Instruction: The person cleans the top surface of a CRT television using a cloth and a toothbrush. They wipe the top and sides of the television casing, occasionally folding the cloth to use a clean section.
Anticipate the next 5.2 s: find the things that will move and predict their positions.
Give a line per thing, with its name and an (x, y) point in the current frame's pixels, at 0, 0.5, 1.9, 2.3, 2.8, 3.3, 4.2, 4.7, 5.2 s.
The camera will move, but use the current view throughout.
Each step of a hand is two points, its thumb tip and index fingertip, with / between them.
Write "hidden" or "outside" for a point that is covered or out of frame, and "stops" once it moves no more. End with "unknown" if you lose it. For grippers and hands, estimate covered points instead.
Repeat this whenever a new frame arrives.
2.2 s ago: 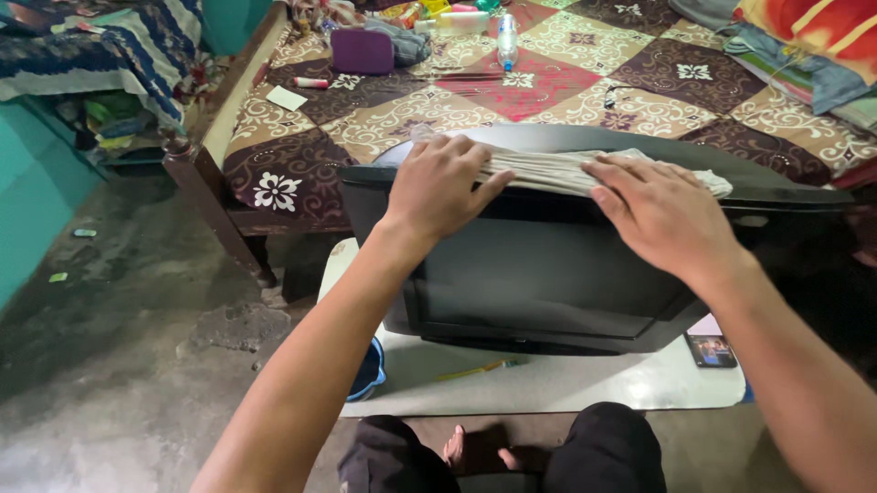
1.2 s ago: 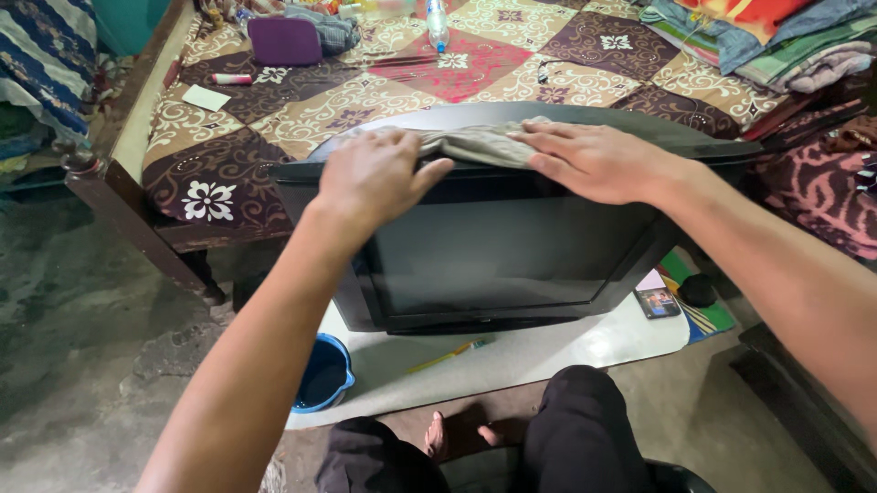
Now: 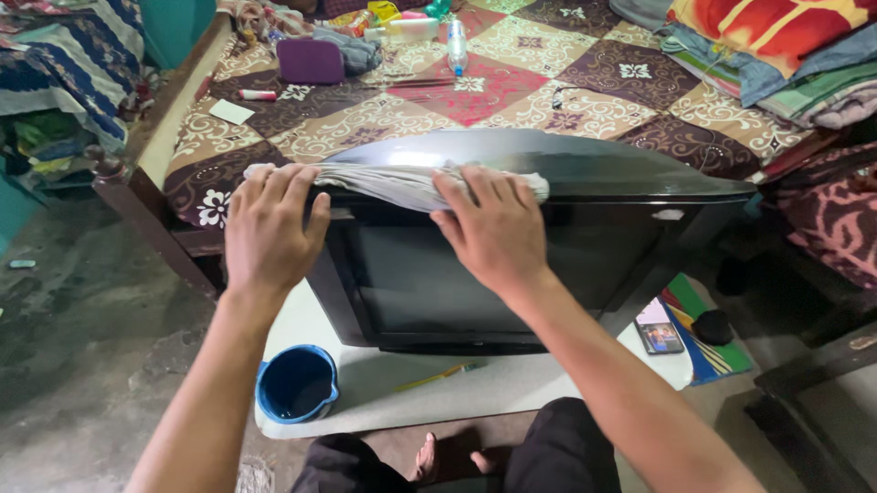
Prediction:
light grey cleaning cloth: (391, 183) (638, 176) (484, 227) (482, 220) (502, 165) (480, 144) (591, 190) (553, 190) (549, 193)
left hand: (327, 194)/(310, 165) (617, 231)/(588, 165) (344, 272)/(349, 241) (327, 181)/(338, 185) (380, 132)/(366, 128) (371, 104)/(372, 92) (521, 183)/(584, 77) (520, 250)/(591, 71) (519, 246)/(598, 87)
right hand: (434, 214)/(440, 173) (711, 195)/(724, 169) (592, 206)/(583, 190) (592, 224)/(585, 239) (600, 147)/(603, 136) (602, 161)/(588, 140) (663, 187)/(658, 140) (534, 232)/(566, 158) (545, 218)/(564, 172)

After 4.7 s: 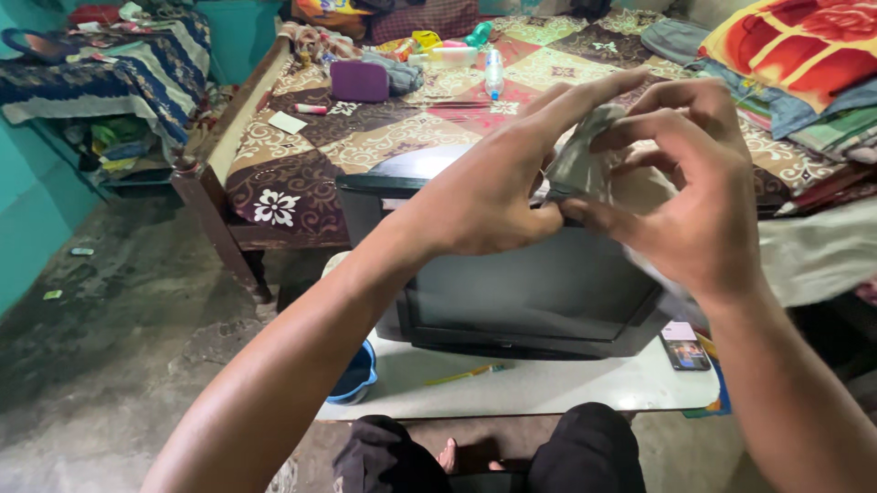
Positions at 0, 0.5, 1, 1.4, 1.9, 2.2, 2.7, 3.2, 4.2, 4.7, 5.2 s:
light grey cleaning cloth: (592, 164) (587, 169) (600, 211) (593, 218) (612, 199) (640, 174) (700, 309) (569, 177) (555, 180) (540, 178) (552, 193)
left hand: (559, 216)/(632, 66) (558, 215)/(637, 80) (535, 223)/(612, 100) (499, 212)/(504, 196) (497, 157)/(507, 139) (516, 128)/(518, 113) (520, 325)/(541, 309) (472, 111)/(472, 104) (439, 117)/(444, 113) (490, 115)/(486, 93) (512, 157)/(518, 149)
right hand: (572, 201)/(604, 140) (581, 193)/(600, 155) (617, 176)/(614, 159) (661, 135)/(652, 141) (670, 166)/(672, 129) (736, 129)/(749, 79) (811, 178)/(818, 161) (592, 82)/(591, 72) (639, 207)/(644, 192) (607, 207)/(621, 190) (596, 218)/(612, 190)

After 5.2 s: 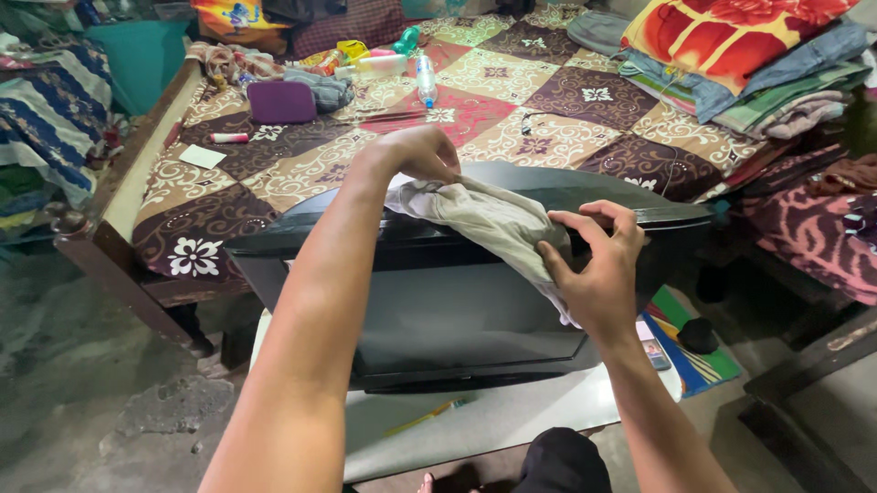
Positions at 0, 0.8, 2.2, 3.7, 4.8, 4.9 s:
light grey cleaning cloth: (493, 222) (507, 160) (436, 142) (481, 220) (496, 398) (500, 381)
left hand: (448, 182)/(454, 172) (418, 106)/(423, 82) (210, 171)/(212, 153) (297, 170)/(289, 164) (455, 323)/(449, 291) (444, 311)/(437, 278)
right hand: (541, 251)/(553, 219) (547, 229)/(554, 191) (629, 160)/(630, 153) (650, 152)/(653, 151) (512, 306)/(500, 290) (515, 301)/(498, 279)

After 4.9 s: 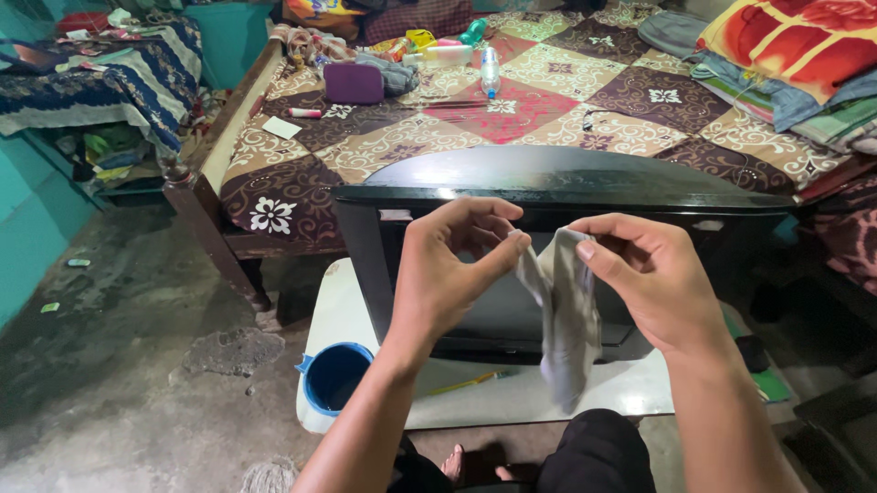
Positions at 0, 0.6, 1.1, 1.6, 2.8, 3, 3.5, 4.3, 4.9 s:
light grey cleaning cloth: (565, 312) (576, 322) (554, 308) (530, 301) (533, 321) (505, 303) (488, 280) (493, 190) (525, 252)
left hand: (525, 243)/(521, 217) (536, 245)/(524, 218) (530, 252)/(518, 225) (528, 256)/(515, 229) (489, 270)/(489, 250) (474, 262)/(472, 242) (448, 256)/(447, 241) (392, 176)/(393, 168) (398, 225)/(411, 219)
right hand: (583, 249)/(569, 230) (552, 258)/(563, 212) (547, 267)/(570, 216) (543, 272)/(574, 218) (540, 306)/(548, 265) (536, 311)/(535, 278) (515, 304)/(507, 269) (595, 217)/(599, 194) (605, 261)/(626, 213)

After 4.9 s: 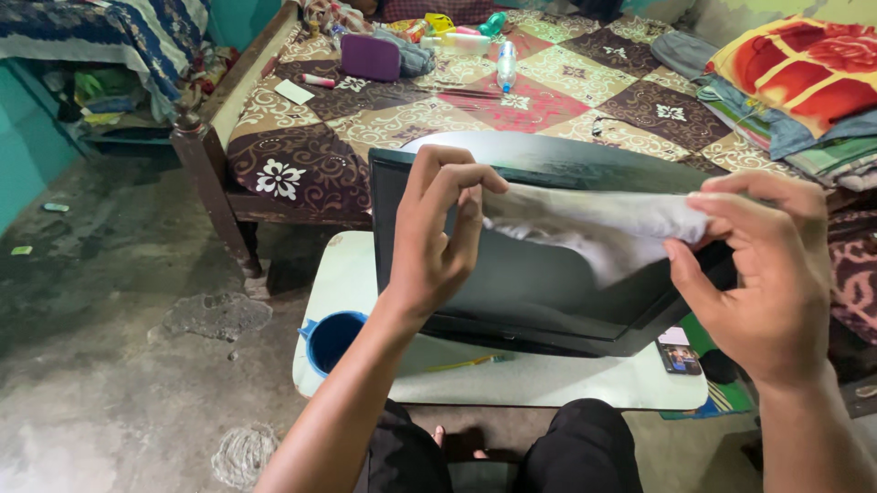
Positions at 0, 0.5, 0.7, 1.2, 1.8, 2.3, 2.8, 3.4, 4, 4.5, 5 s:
light grey cleaning cloth: (600, 226) (581, 253) (582, 321) (576, 188) (603, 204) (624, 228) (617, 218) (631, 258) (632, 267) (638, 327) (588, 352)
left hand: (475, 188)/(494, 183) (510, 247)/(529, 245) (520, 271)/(536, 261) (525, 127)/(539, 120) (532, 158)/(540, 164) (491, 251)/(518, 259) (513, 192)/(528, 192) (553, 213)/(580, 203) (538, 254)/(571, 233) (578, 362)/(590, 270) (613, 283)/(613, 274)
right hand: (669, 243)/(705, 197) (646, 321)/(642, 259) (655, 328)/(631, 289) (647, 185)/(645, 152) (668, 204)/(685, 172) (698, 279)/(721, 269) (679, 289)/(669, 240) (709, 270)/(726, 209) (707, 267)/(720, 214) (647, 298)/(696, 200) (632, 311)/(684, 212)

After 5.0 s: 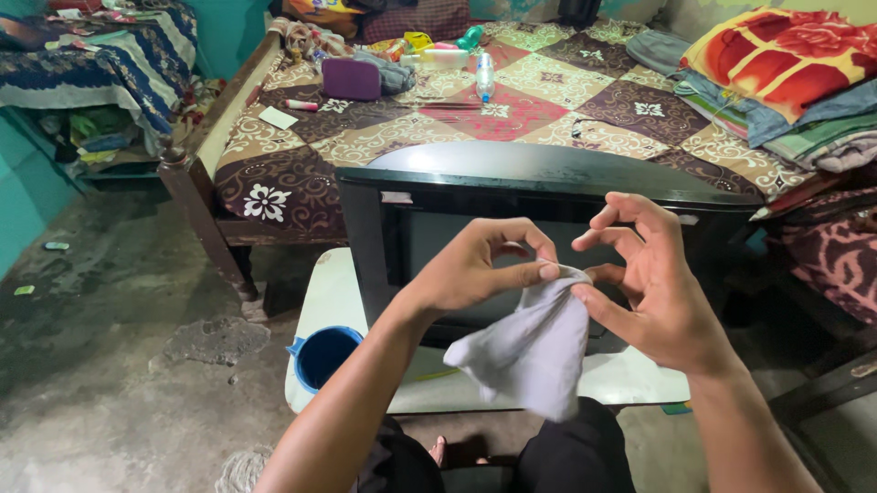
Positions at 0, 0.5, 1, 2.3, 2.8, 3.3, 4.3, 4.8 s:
light grey cleaning cloth: (534, 342) (553, 305) (537, 251) (561, 185) (552, 210) (539, 211) (538, 211) (547, 209)
left hand: (553, 273)/(556, 265) (563, 247)/(556, 226) (509, 207)/(493, 195) (489, 130)/(478, 124) (492, 163)/(487, 154) (489, 161)/(497, 169) (503, 251)/(495, 232) (501, 242)/(487, 252)
right hand: (577, 300)/(614, 200) (562, 308)/(562, 248) (592, 256)/(587, 248) (599, 154)/(574, 135) (558, 199)/(588, 145) (548, 205)/(539, 183) (486, 231)/(513, 169) (490, 233)/(519, 168)

